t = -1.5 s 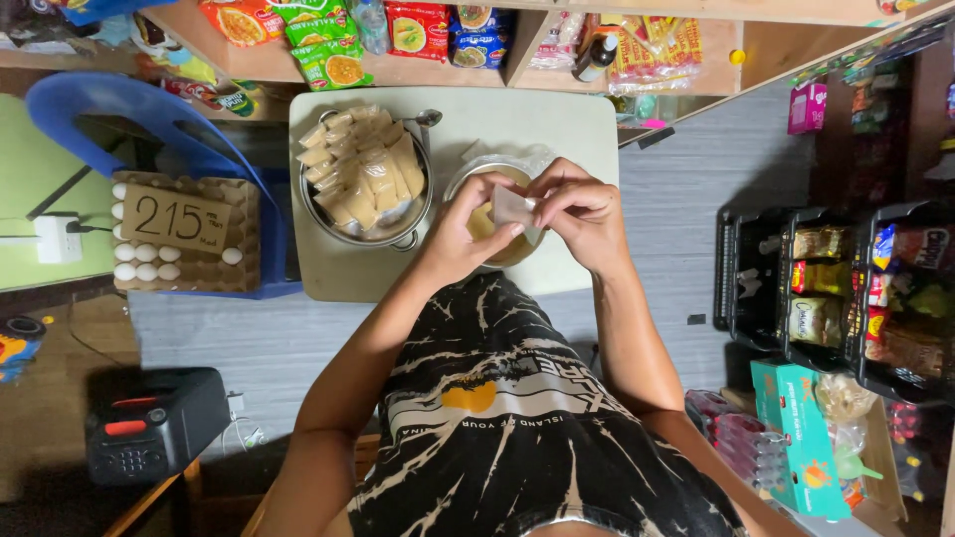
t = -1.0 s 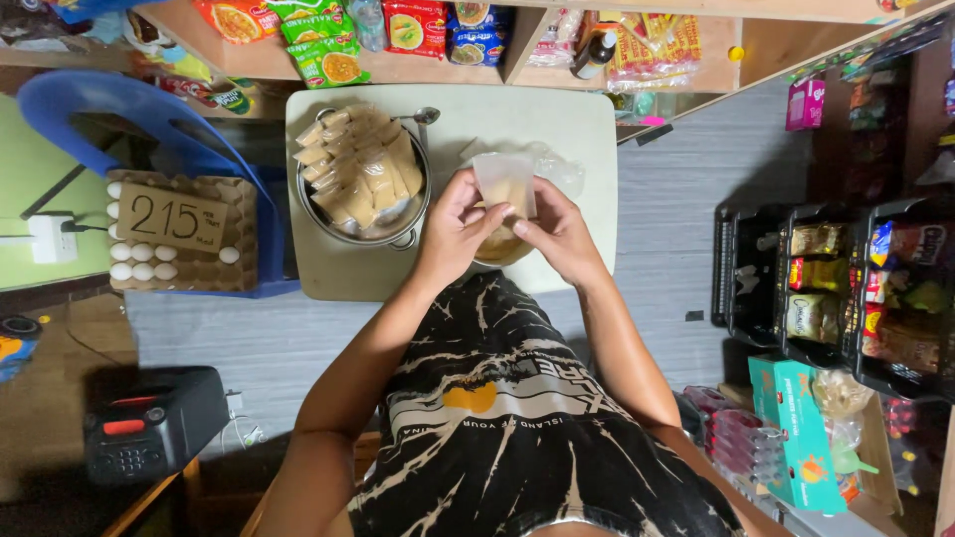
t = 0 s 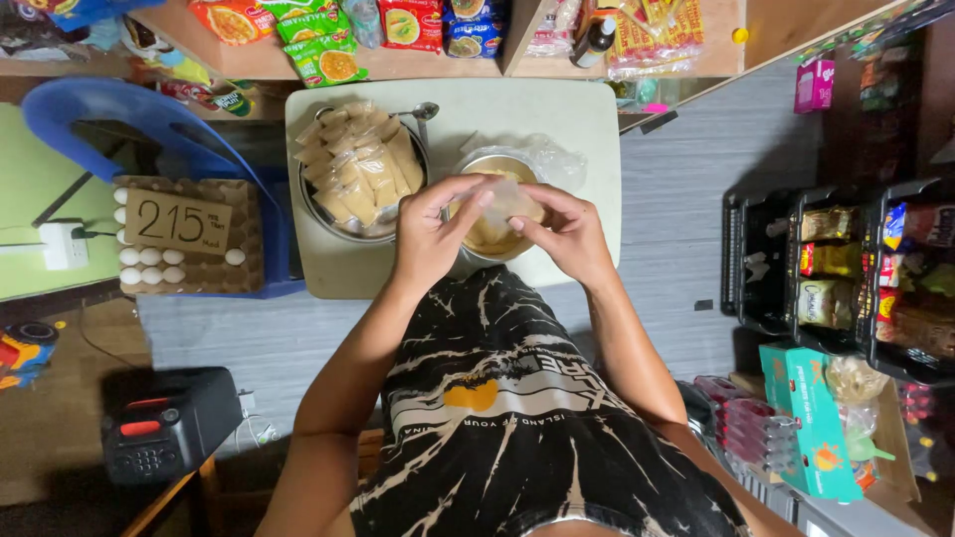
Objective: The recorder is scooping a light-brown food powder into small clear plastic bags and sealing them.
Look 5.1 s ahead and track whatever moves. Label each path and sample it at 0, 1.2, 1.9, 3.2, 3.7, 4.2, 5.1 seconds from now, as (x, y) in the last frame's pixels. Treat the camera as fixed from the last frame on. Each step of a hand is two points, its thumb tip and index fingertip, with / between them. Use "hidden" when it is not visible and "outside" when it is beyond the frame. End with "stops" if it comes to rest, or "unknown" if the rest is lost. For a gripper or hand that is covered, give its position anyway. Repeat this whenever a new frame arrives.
small clear plastic bag of brown powder: (504, 207) (511, 218) (495, 209) (483, 221) (477, 218) (431, 206) (351, 204)
left hand: (485, 197)/(487, 173) (481, 235)/(507, 180) (470, 231)/(478, 191) (464, 237)/(469, 204) (452, 232)/(457, 211) (411, 215)/(410, 201) (341, 218)/(344, 204)
right hand: (515, 224)/(517, 190) (533, 220)/(522, 196) (497, 214)/(497, 190) (494, 219)/(493, 215) (483, 214)/(480, 205) (491, 204)/(486, 190) (489, 218)/(481, 203)

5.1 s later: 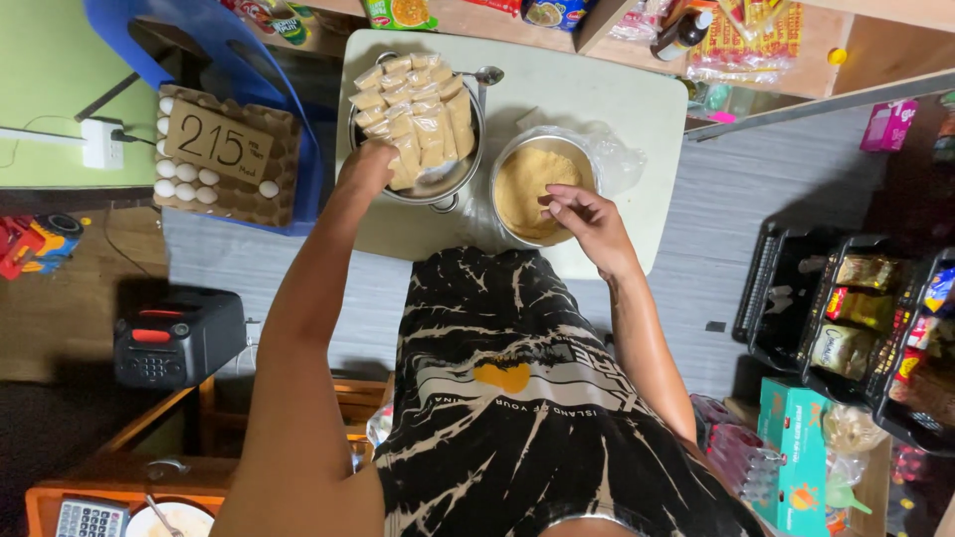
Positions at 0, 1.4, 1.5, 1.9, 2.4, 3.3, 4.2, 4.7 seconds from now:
small clear plastic bag: hidden hidden hidden (485, 207) (485, 212) (539, 241) (564, 226) (588, 214)
left hand: (389, 175)/(395, 160) (505, 226)/(497, 223) (508, 233)/(498, 217) (503, 227)/(493, 226) (494, 218)/(492, 217) (519, 255)/(524, 249) (553, 253)/(537, 219) (564, 233)/(557, 210)
right hand: (554, 208)/(548, 190) (575, 225)/(582, 209) (577, 225)/(581, 210) (587, 224)/(585, 216) (603, 224)/(597, 218) (580, 205)/(546, 212) (601, 200)/(602, 205) (618, 225)/(645, 192)

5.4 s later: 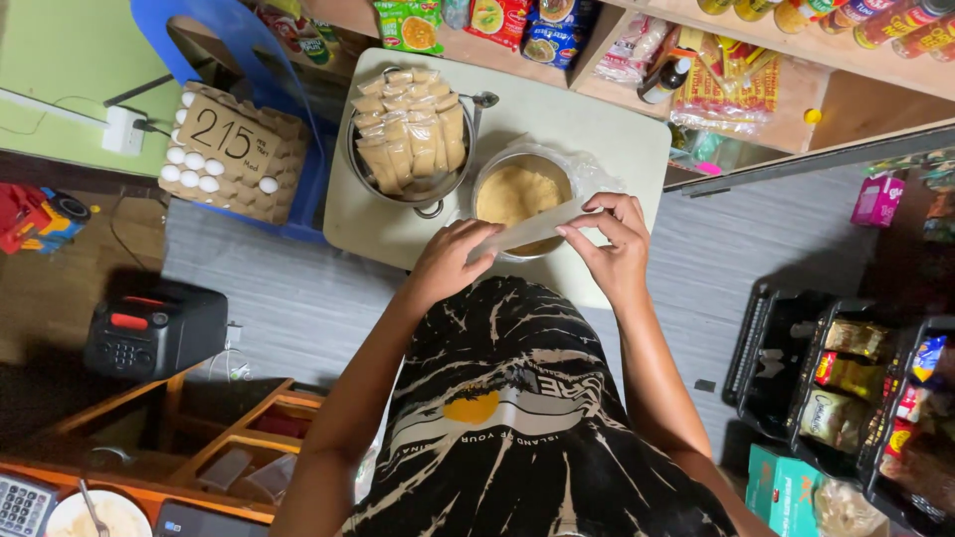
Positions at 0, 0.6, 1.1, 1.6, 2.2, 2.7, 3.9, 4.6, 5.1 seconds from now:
small clear plastic bag: (525, 231) (514, 235) (515, 234) (520, 234) (523, 235) (519, 240) (525, 237) (488, 229) (462, 227)
left hand: (494, 255)/(501, 229) (478, 253)/(470, 242) (495, 262)/(477, 229) (520, 252)/(509, 224) (520, 248)/(511, 216) (519, 252)/(509, 229) (525, 251)/(519, 224) (496, 242)/(487, 224) (474, 235)/(463, 221)
right hand: (560, 228)/(572, 223) (557, 237)/(563, 231) (551, 237)/(560, 228) (542, 241)/(545, 236) (529, 254)/(538, 233) (527, 262)/(530, 244) (533, 254)/(533, 234) (562, 228)/(574, 216) (547, 209)/(549, 205)

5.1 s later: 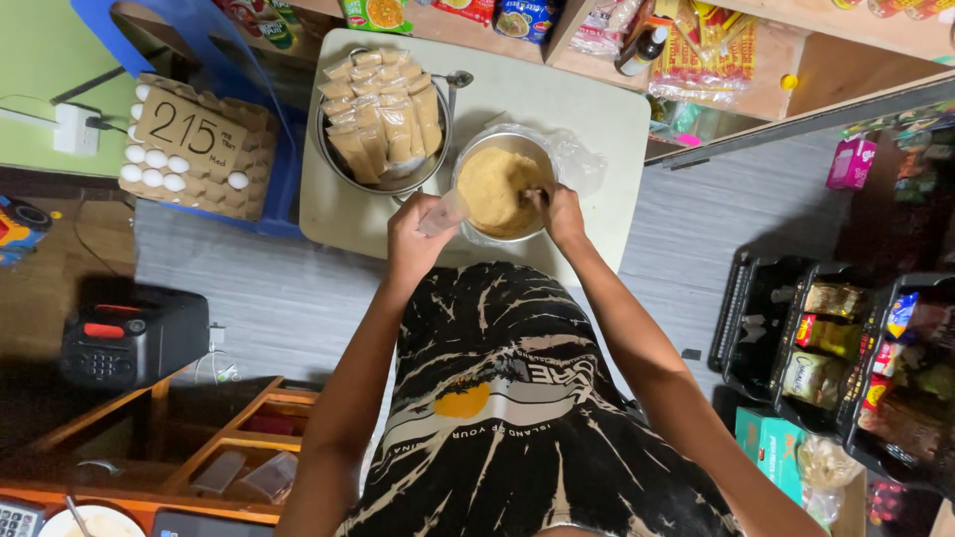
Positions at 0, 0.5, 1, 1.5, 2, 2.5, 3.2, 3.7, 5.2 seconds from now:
small clear plastic bag: (443, 215) (443, 216) (462, 214) (468, 202) (469, 202) (472, 200) (466, 205) (456, 207) (475, 207)
metal spoon: (533, 195) (517, 191) (516, 188) (550, 174) (540, 182) (489, 205) (533, 159) (506, 186) (513, 190)
left hand: (457, 222)/(444, 208) (455, 223)/(442, 207) (467, 223)/(450, 201) (464, 212)/(454, 192) (466, 215)/(457, 192) (478, 215)/(464, 192) (472, 213)/(455, 195) (462, 218)/(444, 197) (479, 216)/(465, 195)
right hand: (530, 192)/(531, 187) (523, 184)/(523, 182) (532, 175)/(521, 181) (596, 159)/(581, 163) (582, 165)/(566, 171) (507, 204)/(499, 199) (572, 149)/(559, 150) (505, 176)/(499, 182) (543, 175)/(531, 178)

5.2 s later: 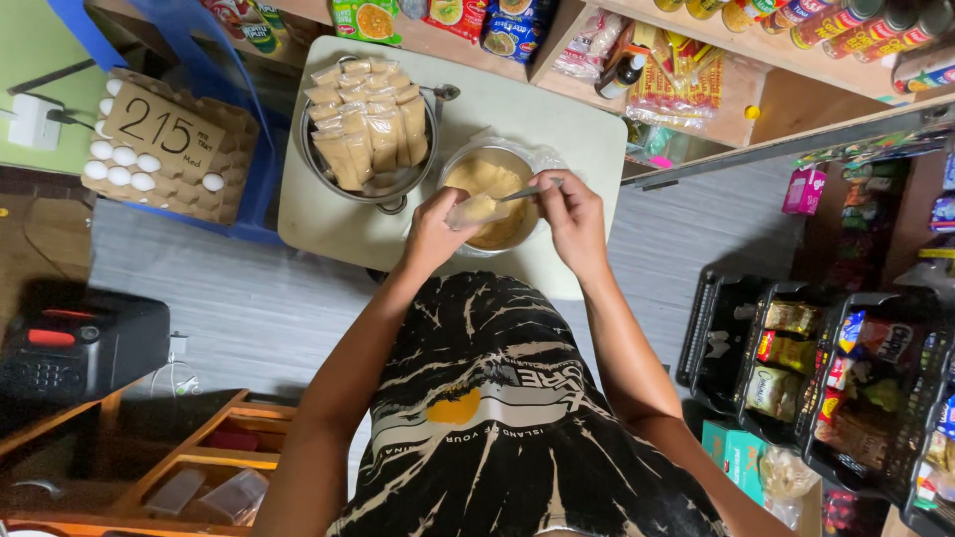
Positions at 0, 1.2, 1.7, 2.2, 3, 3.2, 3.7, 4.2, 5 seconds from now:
small clear plastic bag: (473, 212) (473, 214) (464, 209) (429, 210) (432, 221) (438, 217) (451, 213) stops
metal spoon: (515, 195) (503, 207) (529, 192) (515, 167) (487, 198) (501, 193) (555, 181) (527, 190) (524, 197)
left hand: (477, 221)/(464, 199) (475, 229)/(462, 200) (451, 224)/(441, 201) (422, 228)/(408, 207) (423, 236)/(410, 216) (427, 234)/(413, 214) (437, 227)/(425, 208) (444, 230)/(431, 209) (450, 225)/(439, 205)
right hand: (545, 181)/(532, 184) (508, 211)/(511, 203) (556, 192)/(559, 187) (540, 156)/(534, 154) (494, 183)/(490, 189) (517, 177)/(511, 180) (597, 159)/(588, 162) (558, 166)/(551, 168) (550, 195)/(547, 188)

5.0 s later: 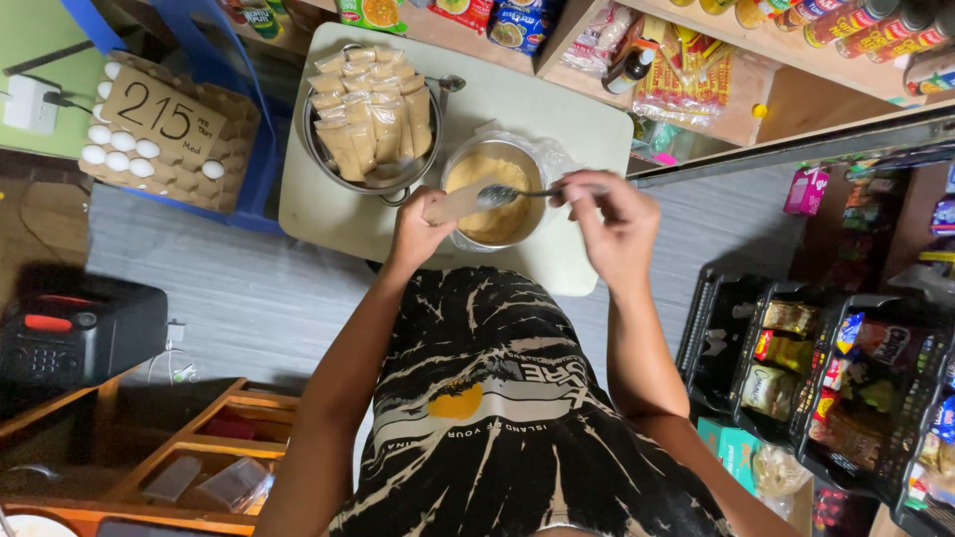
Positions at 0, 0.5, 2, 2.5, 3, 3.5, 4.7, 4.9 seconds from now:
metal spoon: (534, 194) (514, 182) (549, 180) (496, 204) (562, 152) (503, 193) (557, 180) (546, 183)
left hand: (455, 220)/(445, 199) (433, 223)/(422, 207) (442, 221)/(429, 204) (453, 221)/(442, 200) (441, 217)/(430, 203) (436, 221)/(424, 206) (445, 220)/(430, 205) (446, 219)/(431, 206)
right hand: (561, 192)/(558, 185) (533, 167)/(525, 168) (591, 157)/(577, 165) (502, 212)/(499, 202) (611, 148)/(601, 146) (502, 178)/(497, 186) (602, 155)/(588, 163) (583, 158)/(572, 165)

